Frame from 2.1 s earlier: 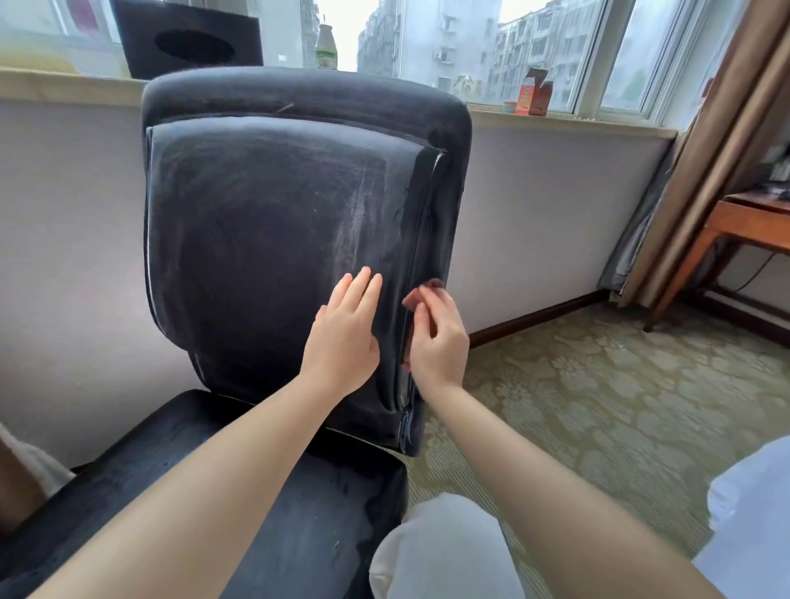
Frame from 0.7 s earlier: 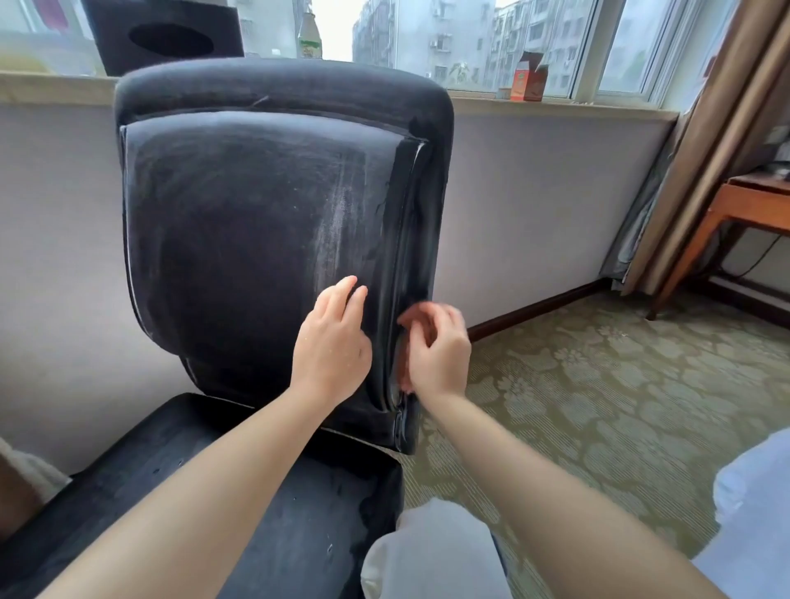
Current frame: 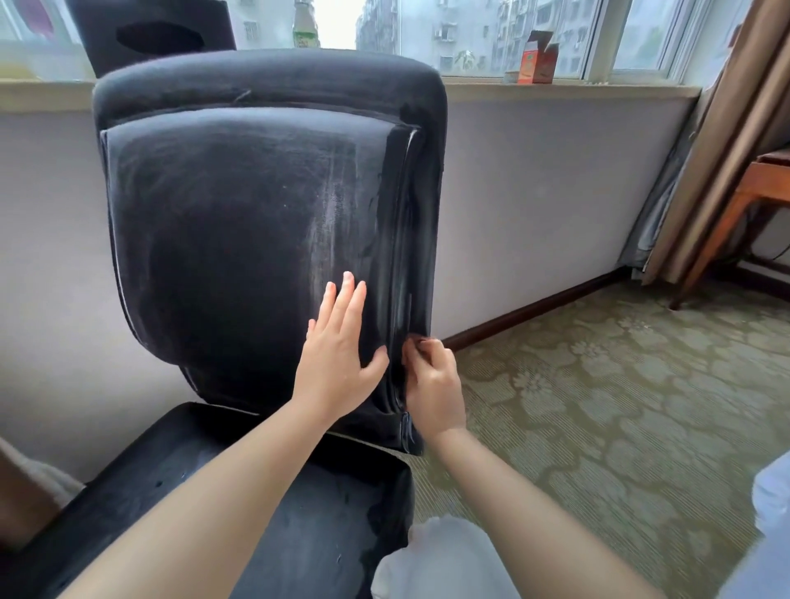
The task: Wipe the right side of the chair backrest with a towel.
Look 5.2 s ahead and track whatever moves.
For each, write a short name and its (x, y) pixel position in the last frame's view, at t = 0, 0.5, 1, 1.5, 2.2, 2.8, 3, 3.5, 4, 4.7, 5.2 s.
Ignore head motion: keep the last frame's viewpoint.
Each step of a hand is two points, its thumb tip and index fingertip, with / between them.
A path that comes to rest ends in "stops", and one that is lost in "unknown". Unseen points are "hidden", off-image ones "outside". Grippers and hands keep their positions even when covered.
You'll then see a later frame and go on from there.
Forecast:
orange towel: (411, 350) (409, 276) (407, 310) (406, 360) (409, 297) (403, 356) (403, 371) (400, 390) (399, 361) (391, 411) (402, 404)
left hand: (382, 342)/(359, 279) (406, 335)/(345, 258) (399, 342)/(342, 255) (400, 342)/(341, 257) (397, 338)/(342, 259) (395, 346)/(345, 274) (395, 346)/(349, 278) (380, 379)/(340, 294) (342, 400)/(351, 312) (346, 408)/(346, 333) (347, 410)/(345, 337)
right hand: (411, 366)/(407, 348) (418, 272)/(415, 253) (412, 321)/(404, 306) (411, 357)/(405, 352) (409, 307)/(407, 294) (400, 362)/(393, 356) (405, 384)/(396, 370) (406, 396)/(395, 391) (404, 352)/(393, 339) (403, 409)/(396, 403) (418, 408)/(404, 398)

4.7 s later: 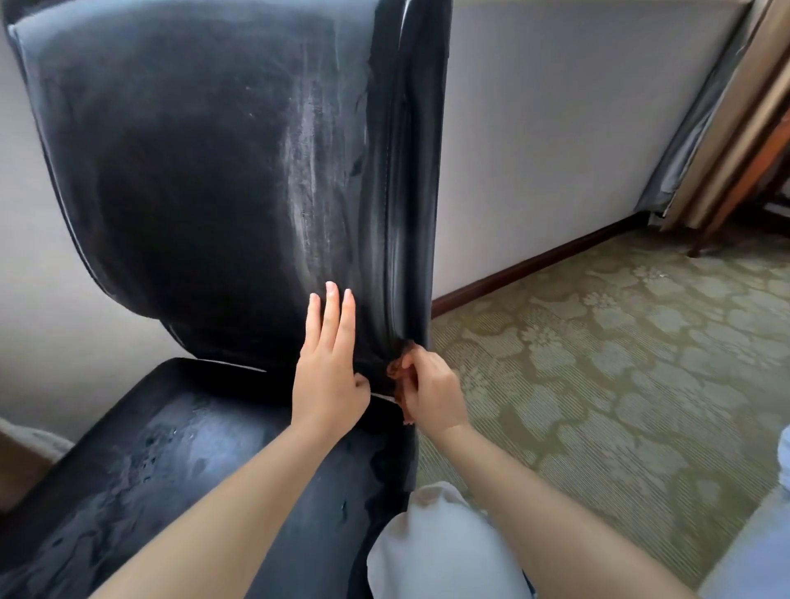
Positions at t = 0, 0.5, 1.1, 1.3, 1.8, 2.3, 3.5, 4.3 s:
orange towel: (399, 377) (412, 369) (412, 373) (410, 369) (433, 403) (407, 381) (435, 441) (437, 384)
left hand: (347, 376)/(344, 291) (349, 378)/(343, 295) (346, 399)/(349, 320) (344, 409)/(348, 334) (369, 423)/(351, 379) (371, 428)/(362, 398) (373, 430)/(366, 399) (374, 424)/(366, 392)
right hand: (412, 375)/(405, 369) (430, 373)/(414, 362) (417, 379)/(411, 346) (419, 384)/(410, 357) (441, 417)/(428, 398) (417, 383)/(400, 384) (434, 409)/(412, 400) (406, 397)/(402, 399)

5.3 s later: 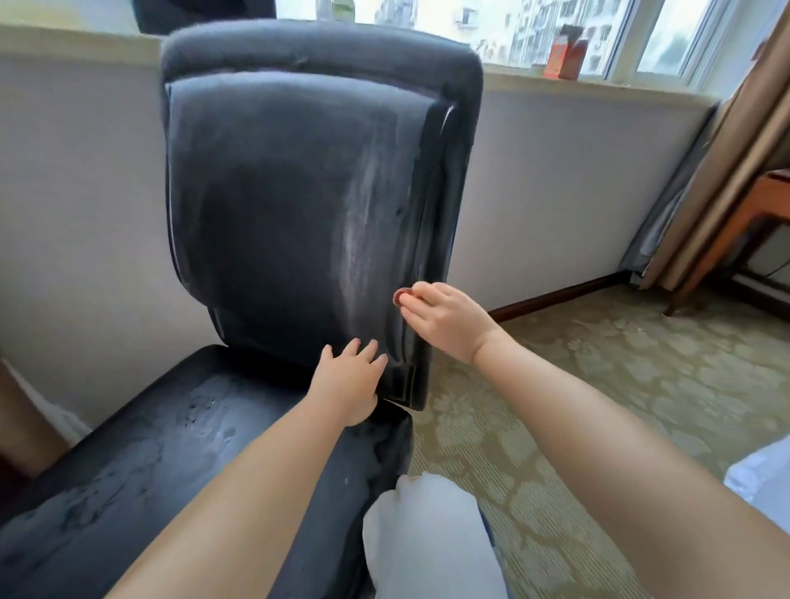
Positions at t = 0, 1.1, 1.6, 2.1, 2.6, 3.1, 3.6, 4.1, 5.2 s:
orange towel: (402, 298) (388, 287) (341, 301) (334, 337) (326, 349) (311, 365) (275, 350) (267, 358) (430, 185)
left hand: (375, 385)/(386, 345) (378, 270)/(380, 271) (311, 285)/(322, 271) (258, 293)/(256, 284) (255, 356)/(268, 327) (256, 370)/(256, 370) (263, 317)/(274, 337) (236, 348)/(246, 345) (399, 192)/(409, 178)
right hand: (417, 318)/(403, 309) (400, 230)/(393, 244) (359, 287)/(363, 288) (403, 306)/(391, 286) (388, 351)/(385, 344) (372, 344)/(380, 334) (305, 326)/(287, 329) (322, 336)/(323, 317) (463, 182)/(465, 168)

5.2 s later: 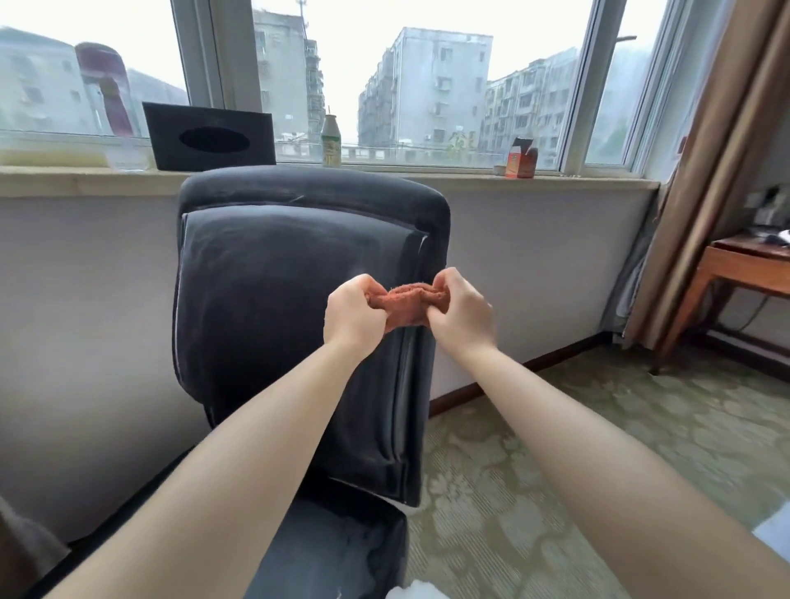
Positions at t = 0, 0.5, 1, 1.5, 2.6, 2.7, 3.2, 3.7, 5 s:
orange towel: (406, 305) (412, 246) (396, 297) (392, 341) (384, 436) (386, 444) (384, 479) (388, 481) (391, 435)
left hand: (380, 311)/(388, 301) (394, 243)/(404, 233) (373, 304)/(386, 295) (371, 345)/(380, 340) (383, 435)/(378, 439) (381, 447)/(376, 451) (374, 478)/(375, 479) (374, 480)/(386, 470) (379, 447)/(390, 419)
right hand: (434, 302)/(435, 290) (434, 257)/(424, 236) (418, 302)/(406, 287) (406, 346)/(397, 330) (402, 439)/(393, 432) (403, 445)/(393, 441) (401, 483)/(394, 473) (391, 494)/(387, 483) (395, 405)/(378, 416)

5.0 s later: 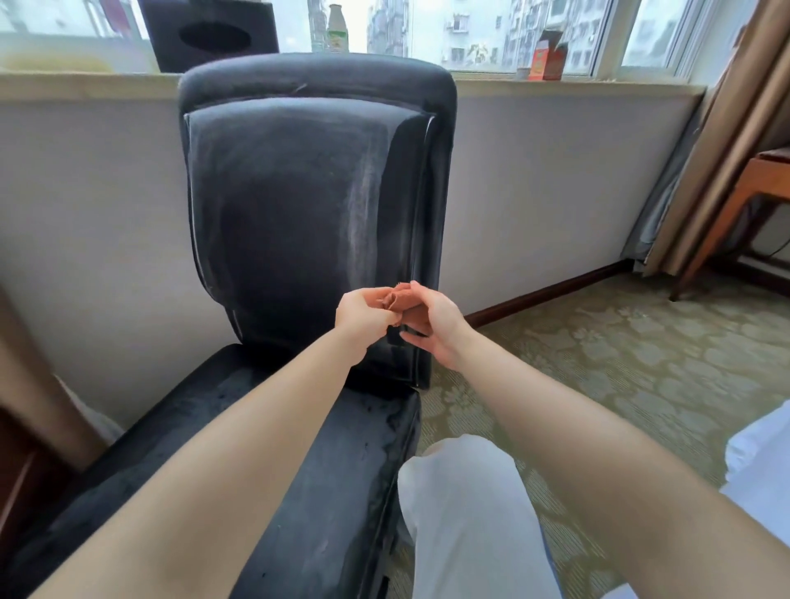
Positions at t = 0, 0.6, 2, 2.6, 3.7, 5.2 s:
orange towel: (407, 311) (413, 342) (422, 402) (416, 371) (325, 396) (292, 429)
black leather swivel chair: (302, 290) (302, 290) (302, 290) (302, 290) (302, 290) (254, 370)
left hand: (397, 320)/(407, 295) (386, 353)/(410, 342) (388, 406)/(386, 374) (372, 384)/(369, 341) (294, 435)/(295, 370) (264, 540)/(259, 471)
right hand: (411, 286)/(396, 298) (419, 341)/(426, 328) (426, 405)/(419, 409) (433, 370)/(422, 375) (342, 385)/(325, 380) (316, 450)/(300, 429)

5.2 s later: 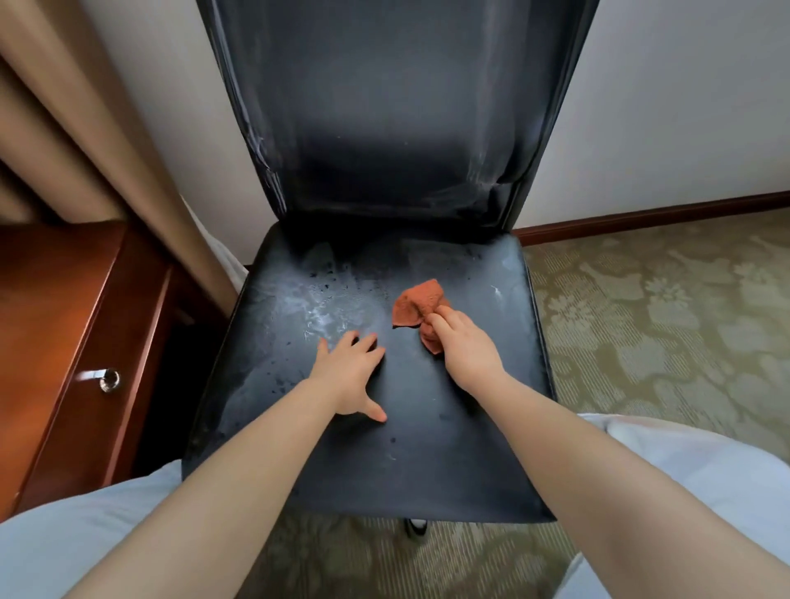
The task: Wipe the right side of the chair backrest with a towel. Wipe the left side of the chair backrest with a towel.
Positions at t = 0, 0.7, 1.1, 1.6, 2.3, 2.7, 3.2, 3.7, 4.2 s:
orange towel: (420, 310) (407, 311) (402, 315) (402, 312) (395, 319) (383, 322) (231, 331) outside hidden
black leather swivel chair: (385, 235) (367, 241) (341, 242) (309, 250) (275, 283) (203, 281) stops
left hand: (390, 415)/(383, 345) (425, 416)/(385, 340) (383, 410)/(373, 353) (417, 407)/(389, 343) (404, 412)/(357, 353) (368, 412)/(348, 393) (193, 389)/(207, 371) outside unknown
right hand: (444, 339)/(428, 312) (433, 343)/(413, 322) (423, 350)/(406, 325) (421, 343)/(411, 316) (411, 355)/(401, 334) (391, 347)/(385, 328) (246, 322)/(251, 313) outside unknown

